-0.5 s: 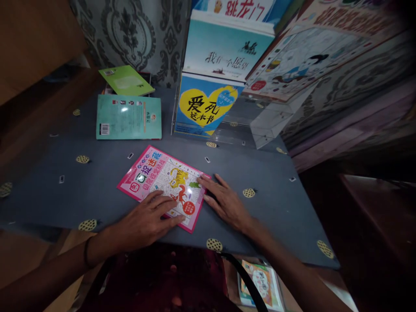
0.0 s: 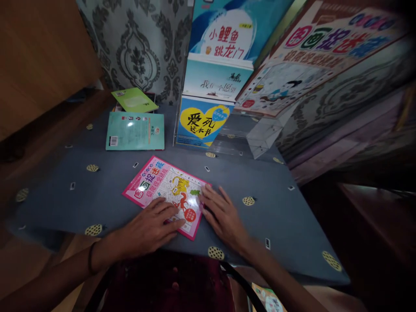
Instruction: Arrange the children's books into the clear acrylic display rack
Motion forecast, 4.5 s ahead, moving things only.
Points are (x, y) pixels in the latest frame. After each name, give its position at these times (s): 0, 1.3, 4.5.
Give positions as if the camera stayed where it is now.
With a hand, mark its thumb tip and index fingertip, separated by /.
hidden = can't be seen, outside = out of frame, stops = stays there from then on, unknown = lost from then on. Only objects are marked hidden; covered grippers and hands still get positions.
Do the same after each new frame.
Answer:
pink picture book with tiger and fox cover: (168, 195) (168, 195) (228, 145)
left hand: (174, 231)/(185, 223) (167, 197)/(172, 181) (200, 138)/(197, 127)
right hand: (203, 210)/(194, 194) (192, 226)/(187, 202) (284, 127)/(260, 132)

